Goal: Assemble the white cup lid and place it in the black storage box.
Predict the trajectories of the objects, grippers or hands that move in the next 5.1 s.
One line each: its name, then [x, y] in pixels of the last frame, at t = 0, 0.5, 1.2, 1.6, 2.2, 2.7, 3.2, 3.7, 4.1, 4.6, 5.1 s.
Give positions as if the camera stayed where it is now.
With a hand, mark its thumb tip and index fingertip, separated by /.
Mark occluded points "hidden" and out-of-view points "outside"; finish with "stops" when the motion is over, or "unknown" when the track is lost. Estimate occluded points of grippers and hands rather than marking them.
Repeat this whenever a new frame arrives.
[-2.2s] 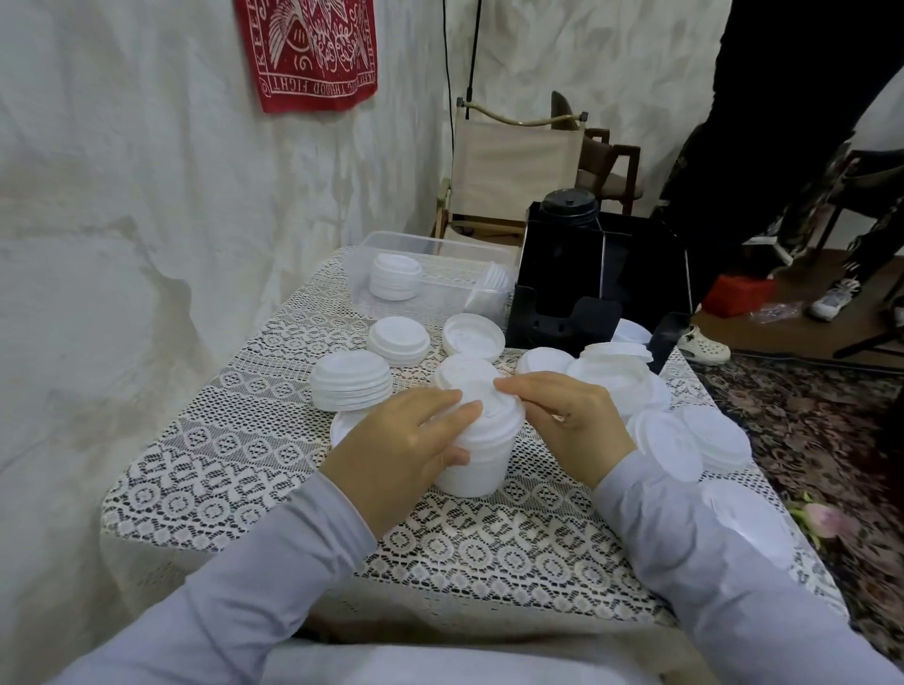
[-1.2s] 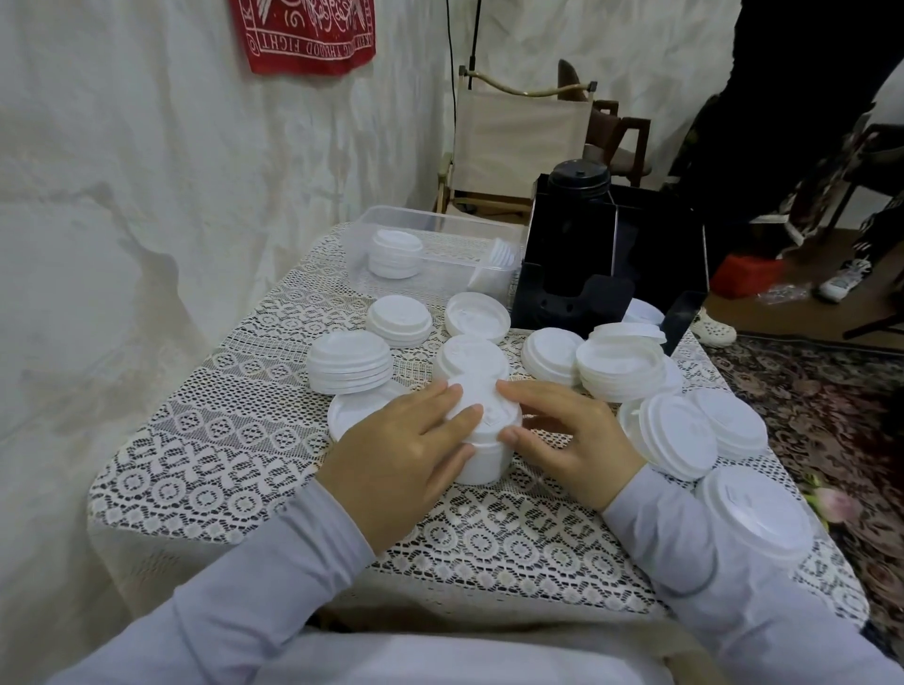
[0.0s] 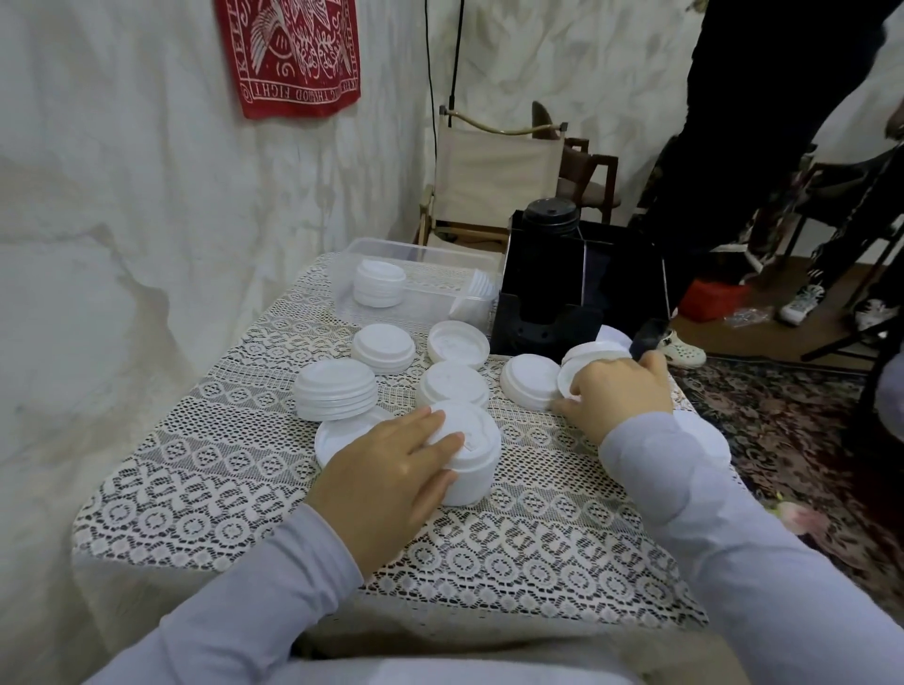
short stack of white cup lids: [586, 370] [574, 362] [477, 377] [472, 395] [466, 386] [466, 422] [463, 423] hidden hidden hidden hidden
few nested white cup lids: hidden hidden [597, 409] [597, 409] [597, 409] [597, 409] [597, 409] [597, 409] [571, 402] [511, 386] [523, 501]
left hand: [448, 470]/[451, 441] [455, 456]/[450, 441] [522, 409]/[451, 319] [498, 450]/[489, 341] [457, 414]/[456, 373] [460, 458]/[470, 418] [453, 466]/[465, 431] [449, 469]/[455, 438] [448, 471]/[458, 439] [451, 422]/[454, 377] [484, 429]/[483, 386]
right hand: [556, 390]/[591, 403] [560, 371]/[562, 392] [500, 387]/[485, 382] [536, 387]/[478, 409] [497, 375]/[488, 358] [490, 429]/[482, 401] [485, 442]/[481, 414] [542, 398]/[536, 362] [577, 403]/[576, 398] [539, 347]/[518, 351] [474, 415]/[439, 353]

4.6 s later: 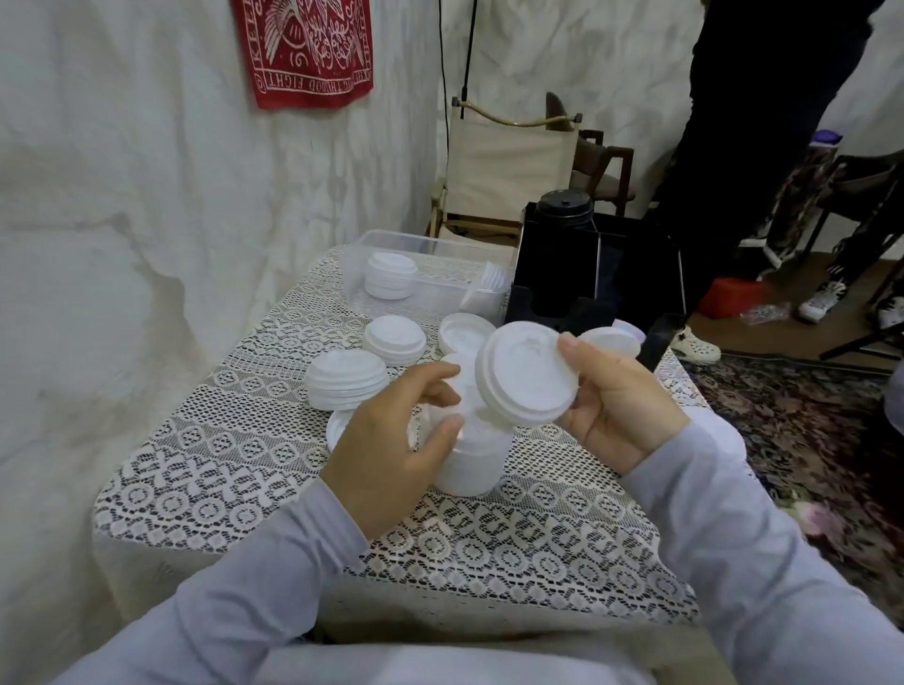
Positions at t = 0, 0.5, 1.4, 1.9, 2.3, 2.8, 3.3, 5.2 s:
tall stack of white cup lids: [473, 455] [473, 455] [473, 455] [473, 454] [471, 447] [471, 446] [496, 430] [649, 255]
few nested white cup lids: [527, 373] hidden [481, 399] [481, 414] [483, 421] hidden hidden hidden
left hand: [463, 412]/[466, 368] [497, 419]/[496, 377] [473, 419]/[456, 367] [475, 452]/[458, 403] [475, 457]/[452, 409] [461, 443]/[457, 394] [482, 424]/[491, 393] unknown
right hand: [552, 339]/[531, 343] [487, 404]/[452, 343] [507, 371]/[494, 366] [502, 391]/[490, 379] [498, 392]/[487, 383] [488, 413]/[483, 403] [504, 416]/[512, 401] [659, 234]/[657, 249]

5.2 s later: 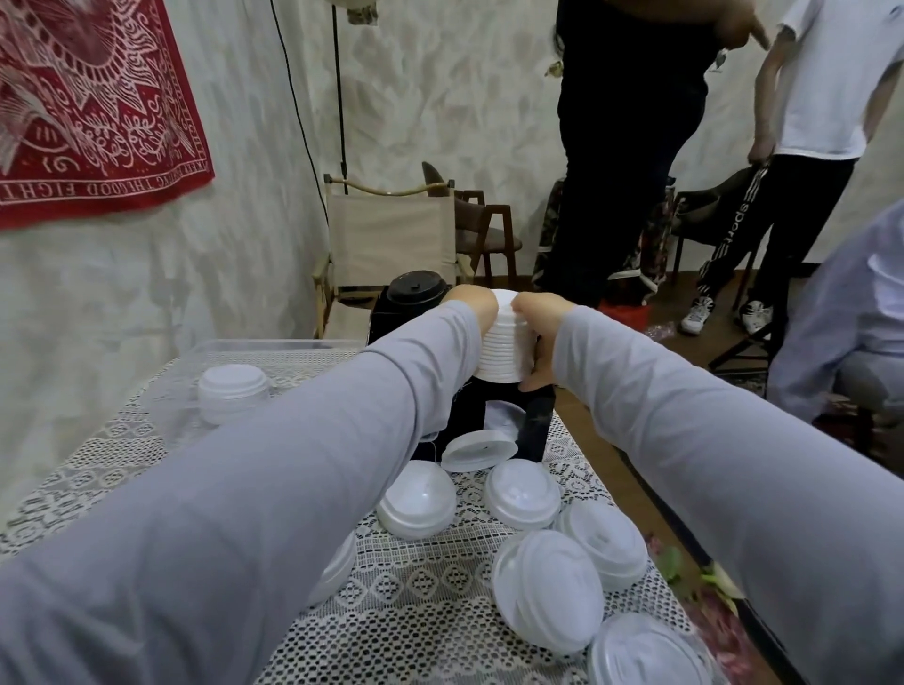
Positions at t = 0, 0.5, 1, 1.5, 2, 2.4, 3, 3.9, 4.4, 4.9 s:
tall stack of white cup lids: [503, 340] [502, 355] [501, 369] [502, 378] [507, 383] [505, 390] stops
white cup lid stack: [479, 451] [479, 451] [479, 451] [479, 451] [479, 451] [479, 451] [479, 451] [454, 484] outside outside

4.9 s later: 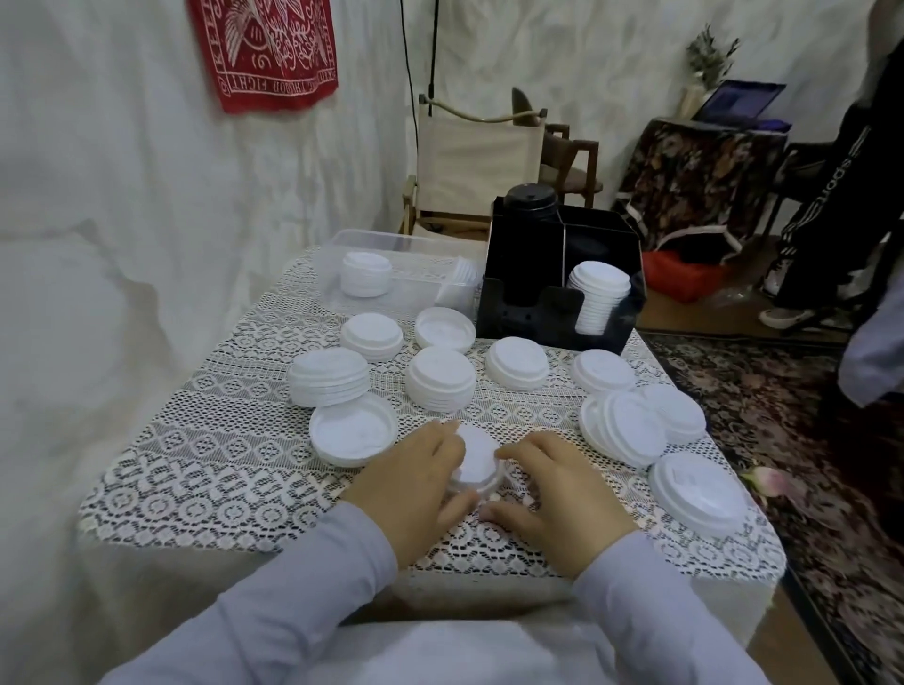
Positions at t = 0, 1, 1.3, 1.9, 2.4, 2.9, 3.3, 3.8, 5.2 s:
white cup lid stack: [473, 459] [495, 448] [479, 455] [479, 455] [479, 455] [479, 455] [479, 455] [476, 456] [474, 460]
few nested white cup lids: [517, 363] [517, 363] [517, 363] [508, 362] [491, 384] [480, 414] [479, 430] [478, 436] hidden
white cup lid: [353, 429] [353, 429] [353, 429] [353, 429] [353, 429] [353, 429] [353, 429] [353, 429] [448, 390]
left hand: [480, 482]/[462, 459] [506, 479]/[482, 459] [493, 452]/[493, 431] [485, 446]/[489, 435] [461, 412]/[470, 367] [477, 449]/[451, 366] [477, 457]/[469, 380] [479, 464]/[467, 388] [430, 378]/[432, 374]
right hand: [470, 508]/[487, 450] [495, 466]/[485, 415] [513, 359]/[531, 319] [495, 385]/[516, 330] [458, 404]/[503, 342] [490, 446]/[507, 379] [495, 457]/[502, 392] [488, 467]/[492, 402] [474, 437]/[488, 369]

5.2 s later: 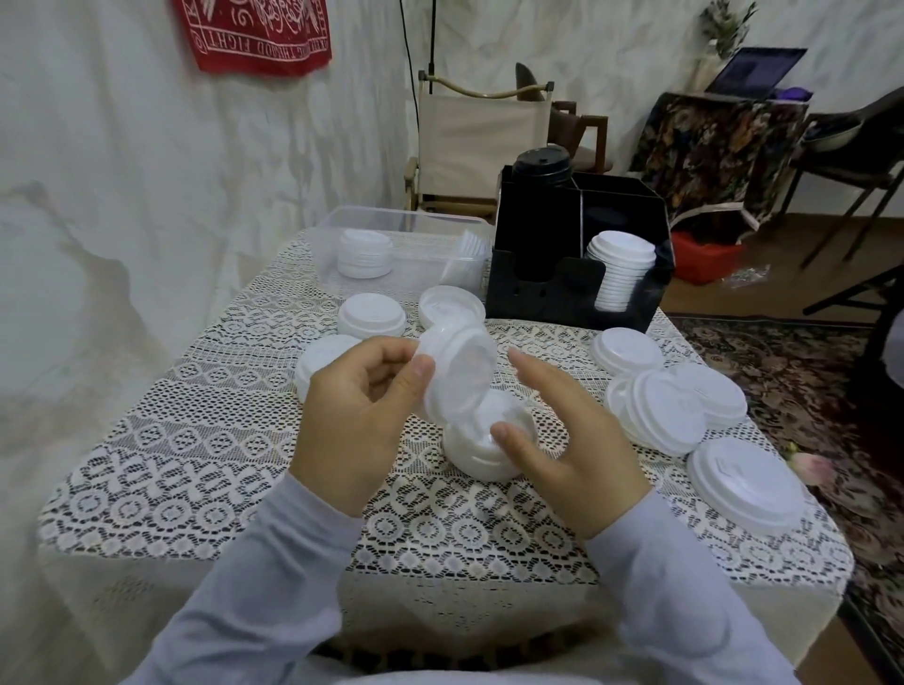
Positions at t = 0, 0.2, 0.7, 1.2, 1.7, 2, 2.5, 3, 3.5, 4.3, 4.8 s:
white cup lid: [456, 370] [483, 379] [504, 380] [496, 395] [494, 412] [494, 413] hidden hidden hidden hidden hidden
short stack of white cup lids: [323, 364] [323, 364] [323, 364] [323, 364] [323, 364] [323, 364] [358, 367] [375, 408] [384, 420] [365, 393] [502, 395]
left hand: [435, 356]/[437, 351] [440, 349]/[459, 345] [514, 403]/[471, 326] [500, 435]/[463, 342] [491, 456]/[469, 361] [491, 452]/[475, 363] [386, 376]/[347, 299] [388, 448]/[358, 348] [380, 459]/[388, 360] [375, 428]/[378, 337] [500, 449]/[535, 332]
right hand: [488, 424]/[503, 346] [505, 382]/[511, 319] [536, 362]/[528, 340] [505, 428]/[520, 343] [508, 456]/[512, 371] [506, 456]/[512, 373] [508, 429]/[534, 346] [529, 423]/[534, 356] [531, 424]/[528, 367] [530, 423]/[525, 375] [518, 434]/[525, 351]

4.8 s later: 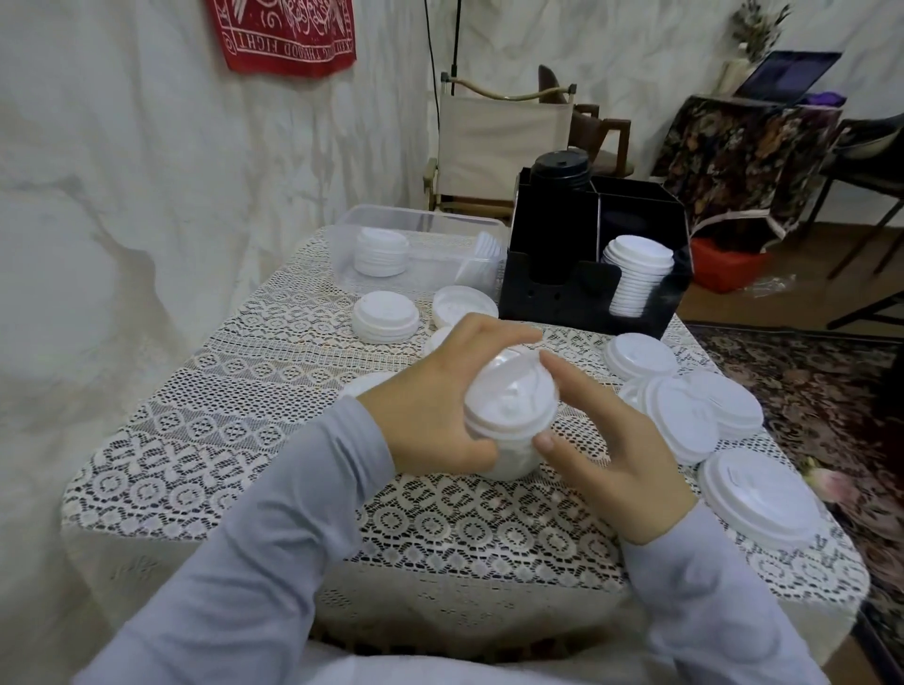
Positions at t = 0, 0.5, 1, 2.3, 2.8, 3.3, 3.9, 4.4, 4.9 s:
white cup lid stack: [508, 458] [508, 458] [506, 428] [502, 426] [508, 434] [514, 443] [504, 427] [505, 424] [571, 374]
few nested white cup lids: [364, 387] [364, 387] [364, 387] [414, 366] [532, 390] [516, 396] [507, 401] hidden hidden
left hand: [507, 449]/[546, 334] [494, 438]/[534, 360] [475, 449]/[477, 420] [428, 401]/[398, 295] [564, 424]/[505, 370] [542, 439]/[490, 377] [474, 452]/[499, 372] [491, 472]/[514, 379] [550, 429]/[587, 328]
right hand: [525, 434]/[536, 352] [520, 443]/[525, 380] [515, 454]/[524, 382] [541, 419]/[548, 358] [562, 408]/[562, 353] [542, 419]/[541, 368] [534, 413]/[530, 390] [500, 491]/[525, 391] [562, 441]/[598, 335]

